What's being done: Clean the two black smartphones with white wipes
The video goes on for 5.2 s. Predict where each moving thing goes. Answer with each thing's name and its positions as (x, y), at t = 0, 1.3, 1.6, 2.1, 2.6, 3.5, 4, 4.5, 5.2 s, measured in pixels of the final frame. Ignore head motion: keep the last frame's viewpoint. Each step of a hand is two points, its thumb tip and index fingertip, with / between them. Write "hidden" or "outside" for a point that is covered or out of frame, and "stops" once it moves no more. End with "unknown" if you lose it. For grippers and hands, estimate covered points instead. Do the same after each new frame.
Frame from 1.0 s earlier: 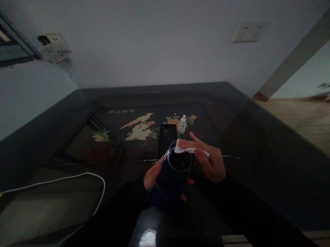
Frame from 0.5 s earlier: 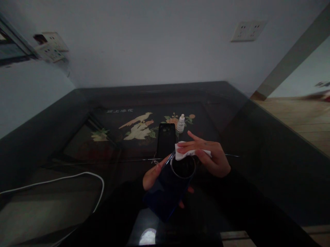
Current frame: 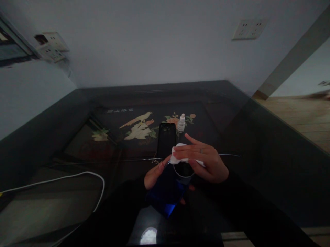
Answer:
dark blue smartphone with round camera: (171, 184) (167, 174) (167, 176) (172, 168) (171, 170) (173, 171) stops
white wipe: (183, 154) (169, 171) (174, 161) (183, 147) (181, 149) (186, 152) (186, 156) stops
left hand: (164, 160)/(183, 152) (165, 149)/(181, 151) (165, 156)/(180, 151) (180, 184)/(175, 145) (180, 186)/(175, 146) (182, 189)/(177, 149) (183, 191)/(181, 152) (183, 189)/(180, 150) (184, 189)/(180, 149)
right hand: (189, 160)/(175, 159) (175, 175)/(162, 167) (183, 165)/(170, 158) (192, 156)/(176, 143) (185, 163)/(177, 155) (187, 155)/(180, 154) (185, 156)/(181, 160) stops

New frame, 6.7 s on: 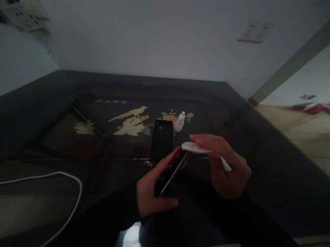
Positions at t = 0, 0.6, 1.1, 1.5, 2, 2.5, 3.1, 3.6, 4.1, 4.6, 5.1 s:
dark blue smartphone with round camera: (171, 178) (170, 180) (170, 178) (166, 177) (164, 187) (163, 196) (167, 177) (156, 170) (143, 162) (158, 165) (158, 188)
white wipe: (201, 150) (186, 156) (202, 151) (189, 163) (184, 156) (171, 178) (148, 218) (144, 210) (182, 171) (161, 205) (187, 163)
left hand: (181, 205)/(176, 150) (180, 204)/(172, 152) (178, 202)/(170, 145) (177, 197)/(169, 145) (179, 195)/(176, 154) (155, 149)/(178, 154) (157, 149)/(179, 156) unknown
right hand: (208, 153)/(195, 144) (186, 173)/(176, 167) (207, 162)/(198, 152) (192, 178)/(180, 166) (184, 166)/(175, 159) (167, 198)/(155, 185) (142, 244)/(131, 227) (146, 233)/(127, 223) (186, 196)/(170, 183) (168, 234)/(147, 207) (188, 194)/(171, 168)

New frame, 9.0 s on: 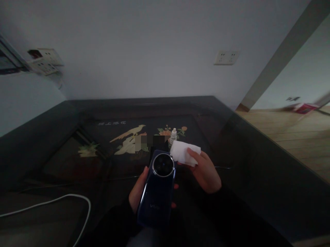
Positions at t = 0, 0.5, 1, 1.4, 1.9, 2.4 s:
dark blue smartphone with round camera: (157, 188) (158, 195) (145, 173) (145, 169) (155, 160) (161, 164)
white wipe: (185, 153) (162, 166) (194, 142) (183, 154) (187, 158) (187, 158)
left hand: (151, 166)/(171, 174) (152, 169)/(175, 176) (137, 157)/(156, 156) (139, 154)/(154, 153) (167, 153)/(145, 128) (151, 146)/(148, 139)
right hand: (187, 148)/(183, 148) (172, 174)/(159, 166) (198, 145)/(193, 135) (181, 162)/(176, 155) (158, 167)/(159, 150) (169, 160)/(168, 147)

